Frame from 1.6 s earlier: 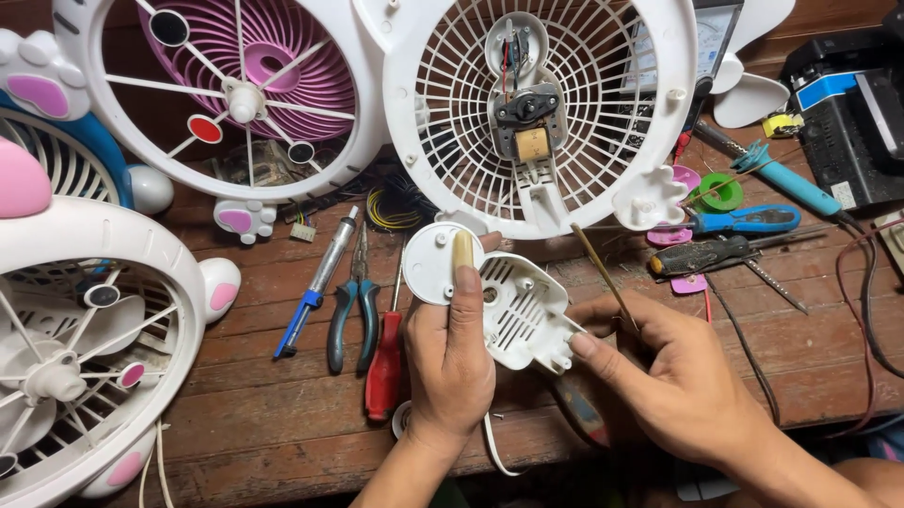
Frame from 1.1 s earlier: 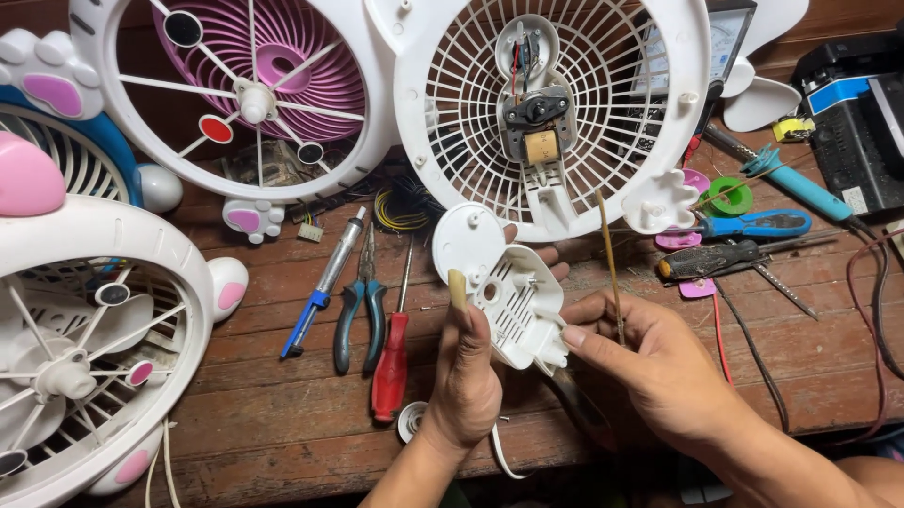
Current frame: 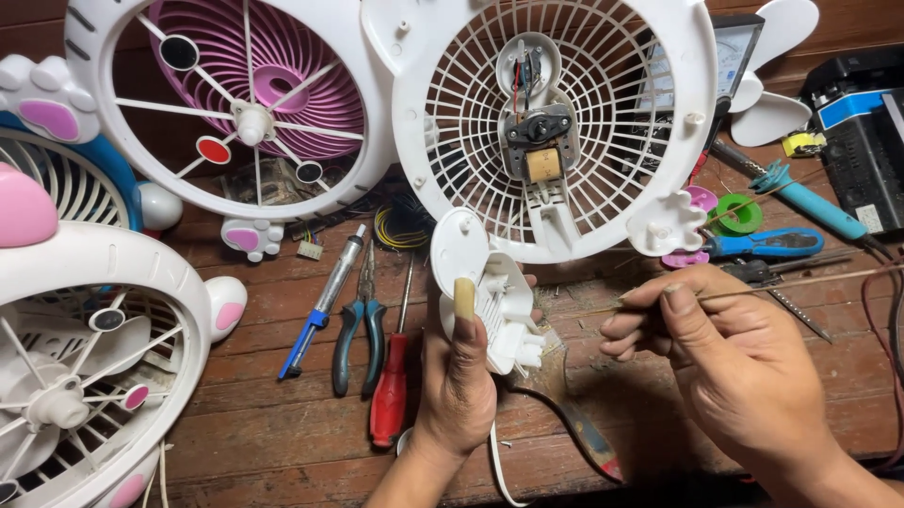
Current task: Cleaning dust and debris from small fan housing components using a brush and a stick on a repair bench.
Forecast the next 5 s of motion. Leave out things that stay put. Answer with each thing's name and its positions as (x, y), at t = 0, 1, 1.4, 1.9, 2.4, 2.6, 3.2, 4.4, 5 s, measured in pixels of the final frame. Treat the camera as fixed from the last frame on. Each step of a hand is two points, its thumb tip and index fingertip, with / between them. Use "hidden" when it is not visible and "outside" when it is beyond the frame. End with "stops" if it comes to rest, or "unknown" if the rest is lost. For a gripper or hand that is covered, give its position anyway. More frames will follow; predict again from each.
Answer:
white plastic fan motor cover: (490, 296) (527, 327) (529, 320) (539, 338) (539, 336) (540, 339) (537, 330) (531, 317) (522, 306)
thin wooden stick: (734, 294) (790, 269) (736, 367) (725, 379) (732, 403) (732, 389) (735, 376) (711, 415) (697, 424)
left hand: (469, 319)/(500, 263) (493, 302)/(528, 264) (490, 291)/(499, 250) (509, 299)/(557, 277) (505, 294)/(538, 253) (511, 292)/(572, 320) (503, 292)/(553, 335) (489, 300)/(519, 255) (481, 314)/(489, 264)
right hand: (672, 294)/(631, 301) (746, 259)/(704, 261) (624, 342)/(607, 326) (600, 359)/(582, 345) (602, 354)/(584, 332) (596, 362)/(584, 339) (621, 348)/(595, 333) (581, 393)/(568, 366) (583, 378)/(564, 355)

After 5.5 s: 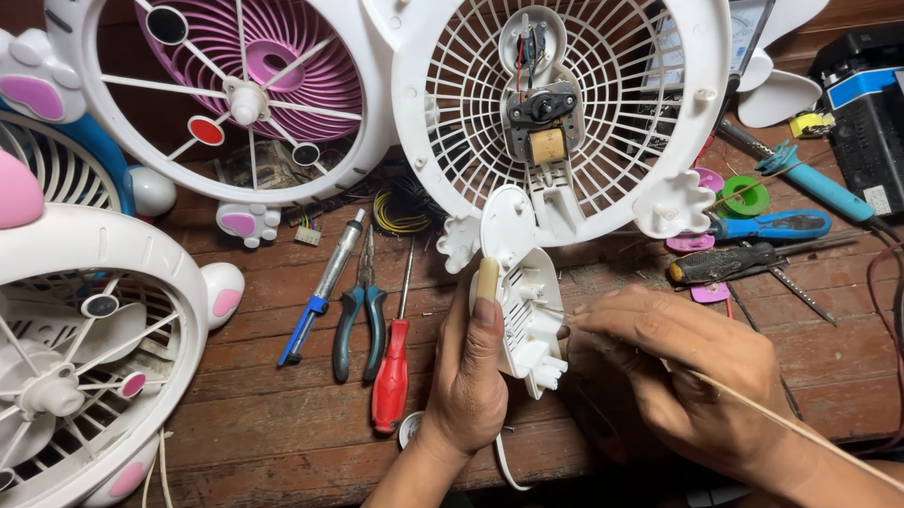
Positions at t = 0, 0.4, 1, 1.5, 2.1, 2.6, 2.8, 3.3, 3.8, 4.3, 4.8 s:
white plastic fan motor cover: (524, 291) (523, 291) (509, 288) (508, 285) (498, 278) (506, 300) (549, 316) (585, 316) (505, 288) (477, 293) (475, 293)
thin wooden stick: (727, 394) (724, 377) (720, 368) (705, 401) (716, 389) (675, 416) (671, 420) (658, 376) (714, 372) (660, 443) (666, 421)
left hand: (483, 302)/(494, 248) (484, 305)/(497, 250) (473, 322)/(473, 258) (483, 320)/(492, 250) (468, 326)/(484, 284) (410, 367)/(479, 215) (468, 390)/(482, 216) (608, 441)/(611, 260) (476, 323)/(519, 232) (427, 312)/(488, 240) (436, 311)/(485, 240)
right hand: (600, 358)/(587, 326) (592, 355)/(579, 339) (596, 355)/(579, 342) (594, 357)/(567, 330) (589, 336)/(569, 320) (565, 370)/(544, 350) (560, 365)/(547, 346) (607, 342)/(587, 336) (594, 338)/(575, 321) (580, 378)/(540, 342) (567, 359)/(535, 346)

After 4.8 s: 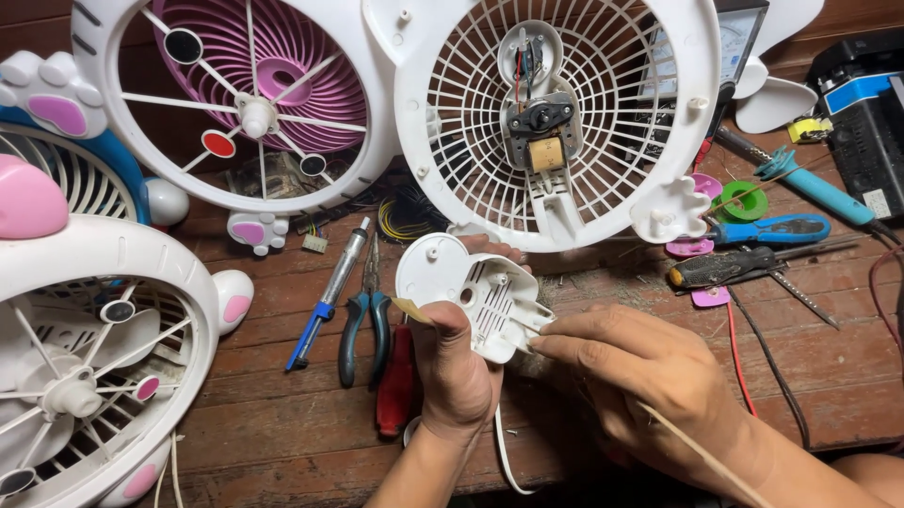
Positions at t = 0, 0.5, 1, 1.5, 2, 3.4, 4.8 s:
white plastic fan motor cover: (476, 298) (476, 301) (432, 288) (451, 294) (452, 292) (443, 294) (490, 313)
thin wooden stick: (664, 422) (673, 410) (687, 455) (666, 449) (664, 466) (677, 481) (618, 477)
left hand: (438, 314)/(486, 246) (444, 332)/(493, 246) (350, 300)/(431, 228) (384, 319)/(465, 233) (383, 302)/(464, 230) (359, 305)/(450, 234) (395, 313)/(512, 262)
right hand: (567, 361)/(535, 349) (573, 365)/(546, 346) (586, 402)/(550, 379) (592, 408)/(540, 372) (605, 394)/(563, 359) (611, 427)/(555, 372) (561, 448)/(499, 403)

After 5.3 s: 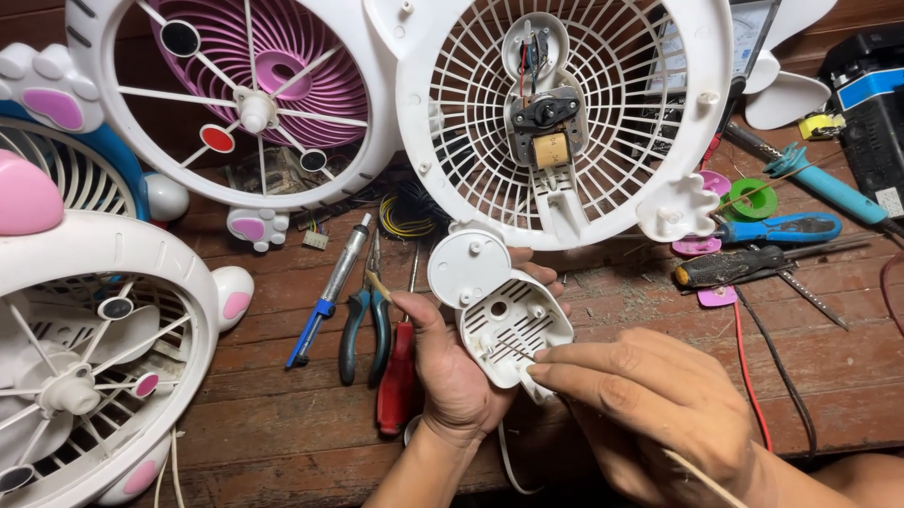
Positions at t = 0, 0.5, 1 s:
white plastic fan motor cover: (499, 310) (529, 323) (526, 332)
thin wooden stick: (681, 463) (654, 463) (661, 436)
left hand: (395, 298)/(522, 257) (428, 297)/(568, 280) (433, 287)/(569, 290)
right hand: (569, 397)/(538, 373) (588, 432)/(525, 380) (568, 397)/(523, 390)

